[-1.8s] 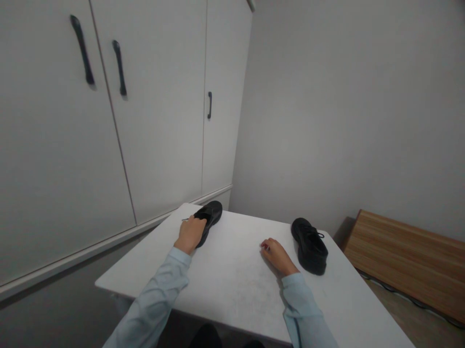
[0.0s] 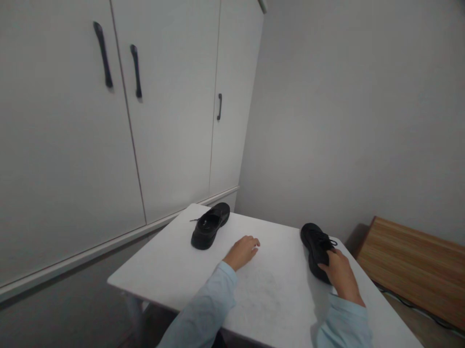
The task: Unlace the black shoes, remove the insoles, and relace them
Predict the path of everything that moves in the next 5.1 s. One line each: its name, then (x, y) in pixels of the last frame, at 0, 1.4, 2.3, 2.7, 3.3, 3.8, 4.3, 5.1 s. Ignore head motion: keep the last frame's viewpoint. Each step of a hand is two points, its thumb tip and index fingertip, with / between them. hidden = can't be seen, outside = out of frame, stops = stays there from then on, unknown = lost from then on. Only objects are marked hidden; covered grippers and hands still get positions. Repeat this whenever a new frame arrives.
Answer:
black leather shoe: (317, 250) (267, 273) (270, 276) stops
black shoelace: (327, 241) (327, 241) (274, 254) (274, 251) (281, 257) (276, 254) (271, 256) (269, 256)
left hand: (257, 249)/(260, 248) (273, 258)/(276, 246) (268, 258)/(274, 248) (267, 257)/(274, 249) (271, 255)/(271, 248) (259, 234)/(258, 237) (271, 255)/(269, 247) (268, 257)/(270, 250)
right hand: (322, 262)/(323, 257) (265, 294)/(264, 283) (273, 250)/(277, 253) (285, 240)/(285, 246) (293, 236)/(294, 242) (276, 249)/(274, 253) (275, 256)/(272, 254) (273, 255)/(273, 254)

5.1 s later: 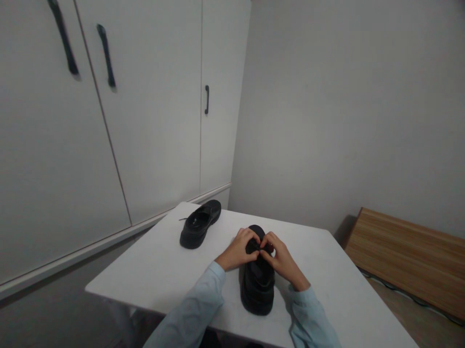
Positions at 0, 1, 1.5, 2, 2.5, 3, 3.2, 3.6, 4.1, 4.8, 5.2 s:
black shoelace: (259, 251) (266, 246) (272, 245) (271, 244) (268, 263) (261, 250) (262, 251) (263, 249) (264, 246) (267, 243) (266, 239)
left hand: (258, 253)/(259, 246) (260, 251)/(259, 247) (256, 251)/(257, 248) (255, 249)/(258, 243) (249, 230)/(251, 251) (254, 234)/(256, 247) (259, 242)/(263, 236) (260, 246)/(265, 240) stops
right hand: (262, 251)/(262, 249) (273, 239)/(274, 238) (289, 230)/(293, 233) (281, 237)/(286, 234) (283, 239)/(268, 250) (265, 248)/(266, 248) (263, 247)/(266, 248) (265, 241)/(266, 246) (265, 245)/(267, 240) (271, 237)/(273, 238) (273, 236)/(274, 238)

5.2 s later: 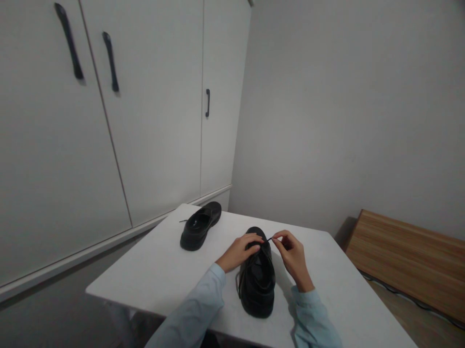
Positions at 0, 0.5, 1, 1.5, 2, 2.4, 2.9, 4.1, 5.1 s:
black shoelace: (267, 242) (265, 246) (252, 254) (250, 255) (251, 255) (251, 253) (255, 245) (258, 248) (262, 247)
left hand: (260, 247)/(266, 242) (258, 243)/(262, 241) (259, 249)/(256, 248) (258, 244)/(256, 245) (260, 248)/(256, 244) (258, 245)/(251, 241) (254, 238)/(250, 238) (255, 239)/(256, 240) (256, 245)/(262, 239)
right hand: (273, 239)/(274, 240) (271, 242)/(270, 238) (261, 261)/(260, 239) (261, 261)/(260, 238) (262, 260)/(260, 238) (262, 260)/(260, 239) (262, 260)/(259, 239) (271, 243)/(268, 242) (266, 245)/(267, 247)

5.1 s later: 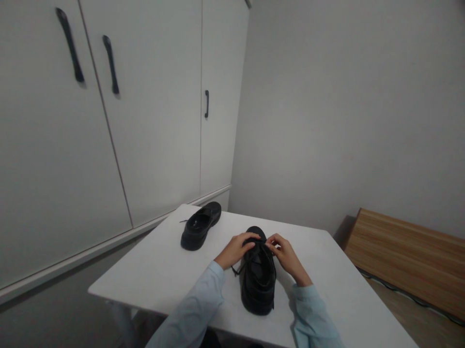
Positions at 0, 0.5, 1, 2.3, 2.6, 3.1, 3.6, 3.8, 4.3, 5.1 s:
black shoelace: (262, 246) (263, 244) (265, 241) (271, 240) (272, 238) (272, 235) (270, 243) (264, 244) (258, 243) (258, 241)
left hand: (255, 244)/(261, 238) (255, 244)/(261, 239) (255, 243)/(261, 239) (255, 244)/(260, 241) (255, 244)/(260, 238) (255, 244)/(260, 240) (253, 240)/(253, 239) (253, 241)/(252, 242) (254, 243)/(252, 243) (257, 243)/(252, 236)
right hand: (266, 243)/(267, 246) (266, 238)/(267, 242) (268, 239)/(269, 237) (278, 237)/(277, 241) (282, 233)/(282, 237) (282, 231)/(283, 233) (274, 240)/(277, 225) (267, 255)/(267, 230) (265, 261)/(263, 237) (265, 261)/(263, 235)

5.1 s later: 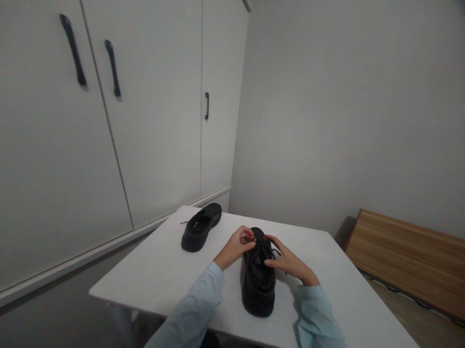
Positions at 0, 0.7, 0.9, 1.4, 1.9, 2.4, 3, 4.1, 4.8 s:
black shoelace: (258, 243) (255, 241) (255, 242) (255, 244) (251, 240) (245, 240) (243, 242) (264, 246) (270, 243)
left hand: (257, 244)/(252, 237) (250, 237)/(247, 235) (251, 243)/(250, 240) (251, 245)/(248, 241) (245, 229)/(238, 228) (243, 228)/(239, 227) (247, 232)/(243, 231) (256, 248)/(260, 237) (256, 247)/(261, 239)
right hand: (266, 263)/(264, 236) (270, 265)/(266, 239) (272, 266)/(267, 241) (274, 268)/(268, 244) (273, 268)/(267, 244) (273, 268)/(267, 244) (272, 266)/(266, 242) (267, 243)/(269, 246) (272, 241)/(274, 233)

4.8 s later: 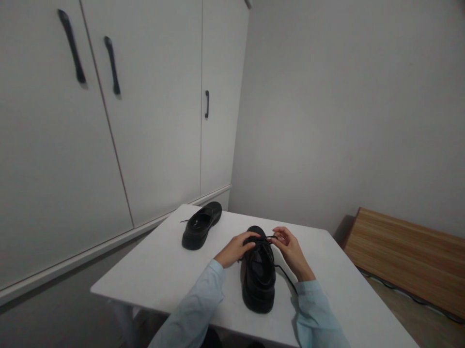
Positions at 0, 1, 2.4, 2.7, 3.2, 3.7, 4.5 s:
black shoelace: (270, 241) (275, 245) (277, 240) (280, 239) (284, 234) (274, 246) (273, 247)
left hand: (256, 244)/(261, 237) (259, 254)/(260, 237) (259, 253)/(260, 236) (259, 253)/(260, 237) (259, 253)/(260, 237) (259, 253)/(260, 236) (249, 237)/(251, 236)
right hand: (272, 239)/(274, 231) (272, 246)/(273, 247) (288, 234)/(288, 236) (296, 231)/(298, 233) (293, 230)/(295, 231) (277, 238)/(278, 242) (270, 246)/(269, 234)

